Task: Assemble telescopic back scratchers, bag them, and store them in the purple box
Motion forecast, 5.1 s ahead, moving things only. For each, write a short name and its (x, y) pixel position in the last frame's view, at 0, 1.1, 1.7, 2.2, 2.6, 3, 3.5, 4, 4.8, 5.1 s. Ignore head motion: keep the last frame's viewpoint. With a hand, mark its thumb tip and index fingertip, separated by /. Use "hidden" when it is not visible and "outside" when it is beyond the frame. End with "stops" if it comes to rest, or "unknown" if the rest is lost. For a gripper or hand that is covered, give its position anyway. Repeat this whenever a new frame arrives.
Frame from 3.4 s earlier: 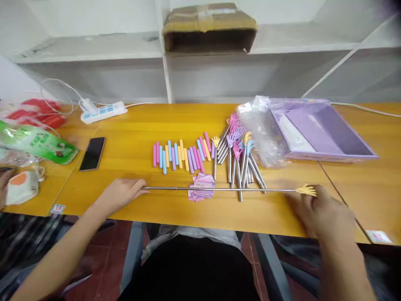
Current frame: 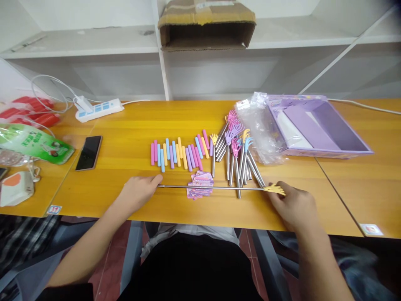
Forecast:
yellow telescopic back scratcher: (210, 187) (198, 183) (178, 149) (185, 153) (192, 158) (197, 161) (217, 150) (201, 173) stops
clear plastic bag: hidden hidden hidden (295, 100) (199, 131) (167, 151) (161, 146) (134, 139) (161, 142) (160, 139)
left hand: (150, 184)/(153, 185) (193, 188)/(194, 184) (178, 156)/(176, 147) unknown
right hand: (270, 189)/(276, 193) (222, 182)/(226, 184) (272, 130)/(289, 123) (307, 125)/(304, 121) (215, 156)/(216, 156) (204, 163)/(199, 166) (215, 152)/(212, 153) (203, 171)/(200, 181) (201, 168)/(197, 172) (201, 169)/(194, 158)

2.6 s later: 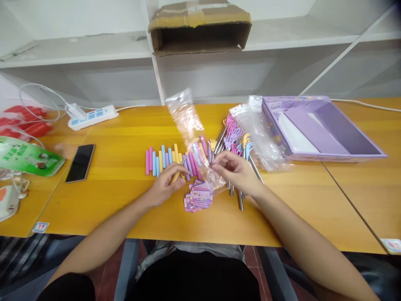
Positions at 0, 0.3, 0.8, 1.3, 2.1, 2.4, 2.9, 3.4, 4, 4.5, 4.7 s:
yellow telescopic back scratcher: (188, 167) (194, 171) (215, 159) (198, 185) (198, 179) (197, 182) (176, 163) (171, 165) (165, 157) stops
clear plastic bag: (195, 138) (161, 161) (153, 156) (124, 150) (154, 151) (154, 148) (131, 144) (163, 156) stops
right hand: (213, 166)/(215, 165) (201, 175)/(196, 177) (213, 161)/(210, 163) (200, 184)/(197, 194) (199, 179)/(195, 183) (198, 180)/(190, 167) (201, 183)/(192, 172) (192, 193)/(194, 182) (195, 196)/(192, 180) (196, 192)/(194, 186) (196, 191)/(194, 187)

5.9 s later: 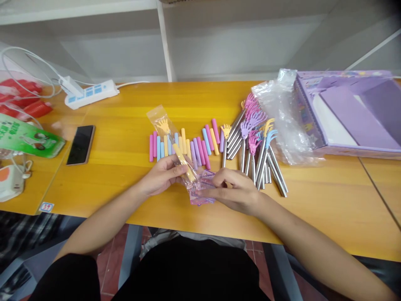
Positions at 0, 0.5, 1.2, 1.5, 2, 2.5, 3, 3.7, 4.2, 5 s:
yellow telescopic back scratcher: (176, 148) (182, 152) (179, 155) (182, 155) (185, 158) (197, 208) (199, 225) (197, 216) (198, 221) (198, 220)
clear plastic bag: (175, 146) (176, 143) (172, 144) (175, 145) (176, 143) (197, 211) (198, 228) (197, 217) stops
purple printed label card: hidden hidden hidden hidden hidden (208, 179) (210, 178) (198, 178) (208, 164) (212, 159)
left hand: (189, 167)/(191, 166) (199, 184)/(202, 179) (200, 187)/(202, 178) (202, 189)/(202, 180) (201, 186)/(204, 187) (200, 185)/(199, 178) (204, 217)/(208, 201) (206, 195)/(201, 164) (208, 202)/(206, 169) (207, 204)/(209, 172)
right hand: (209, 192)/(199, 193) (204, 185)/(200, 176) (203, 180)/(212, 185) (202, 181)/(214, 189) (205, 182)/(211, 195) (209, 194)/(224, 201) (212, 187)/(219, 185) (213, 185)/(201, 181) (217, 169)/(215, 163) (219, 164)/(222, 161)

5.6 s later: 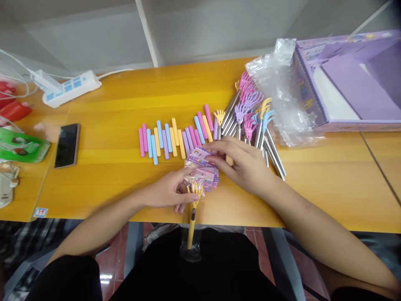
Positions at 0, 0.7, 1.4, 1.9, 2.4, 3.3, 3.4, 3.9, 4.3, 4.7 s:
yellow telescopic back scratcher: (193, 215) (193, 213) (194, 215) (194, 216) (195, 214) (196, 215) (195, 215) (189, 176) outside (331, 94)
clear plastic bag: (193, 214) (192, 211) (195, 211) (196, 212) (196, 211) (196, 212) (196, 213) (181, 172) outside (331, 81)
purple printed label card: (199, 156) (200, 157) (202, 161) (201, 170) (198, 168) (202, 171) (202, 172) (141, 132) hidden hidden
left hand: (201, 199)/(201, 169) (202, 197)/(205, 172) (205, 201)/(209, 178) (205, 202)/(206, 186) (205, 198)/(205, 187) (204, 200)/(209, 187) (204, 200)/(211, 182) (170, 160)/(169, 129) (176, 164)/(184, 145) (173, 162)/(182, 150)
right hand: (210, 158)/(201, 150) (208, 162)/(199, 153) (205, 157)/(204, 163) (206, 161)/(208, 163) (203, 176)/(200, 172) (197, 179)/(200, 172) (197, 182)/(200, 171) (198, 195)/(200, 185) (365, 49)/(378, 31) (317, 102)/(321, 97)

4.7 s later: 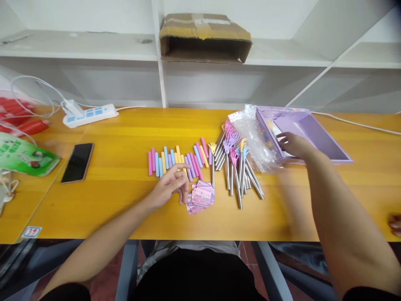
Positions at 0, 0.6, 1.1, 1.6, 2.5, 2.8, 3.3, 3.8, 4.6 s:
pink handle sleeve: (150, 163) (150, 163) (150, 163) (150, 163) (146, 161) (149, 157) (182, 175) (182, 177) (178, 171)
pink telescopic back scratcher: (237, 178) (237, 178) (237, 178) (237, 178) (243, 179) (248, 172) (233, 160) (227, 157) (225, 156)
left hand: (186, 178)/(190, 170) (163, 160)/(163, 154) (146, 156)/(142, 151) (150, 158)/(143, 153) (150, 162)/(147, 161) (154, 157)/(153, 155) (186, 177)/(190, 175) (187, 178)/(190, 176) (183, 173)/(189, 166)
right hand: (278, 144)/(279, 141) (259, 139)/(262, 145) (258, 143)/(258, 152) (229, 159)/(240, 164) (243, 152)/(249, 161) (258, 144)/(269, 157) (260, 141)/(256, 155) (256, 143)/(250, 155) (257, 146)/(251, 160)

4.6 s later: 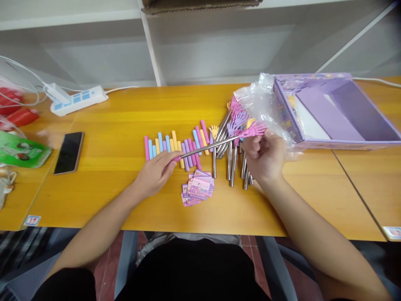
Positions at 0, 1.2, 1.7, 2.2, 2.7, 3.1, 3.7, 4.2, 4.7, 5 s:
pink handle sleeve: (170, 161) (170, 163) (171, 165) (171, 166) (171, 166) (166, 159) (170, 164) (172, 167) (174, 169) (174, 171)
pink telescopic back scratcher: (223, 142) (217, 149) (214, 152) (209, 155) (207, 157) (204, 153) (194, 161) (193, 164) (192, 167) (191, 169)
left hand: (174, 163)/(182, 154) (176, 165)/(180, 158) (177, 166)/(179, 160) (177, 167)/(178, 161) (178, 166)/(177, 160) (170, 161)/(172, 161) (176, 166)/(176, 166) (177, 169)/(178, 169) (177, 172)/(181, 171) (178, 173)/(181, 172)
right hand: (268, 126)/(258, 146) (249, 133)/(235, 134) (237, 141)/(226, 135) (229, 146)/(221, 138) (226, 153)/(223, 143) (227, 151)/(224, 151) (217, 160)/(218, 164) (214, 162)/(216, 167) (212, 164)/(214, 170) (208, 167)/(212, 172)

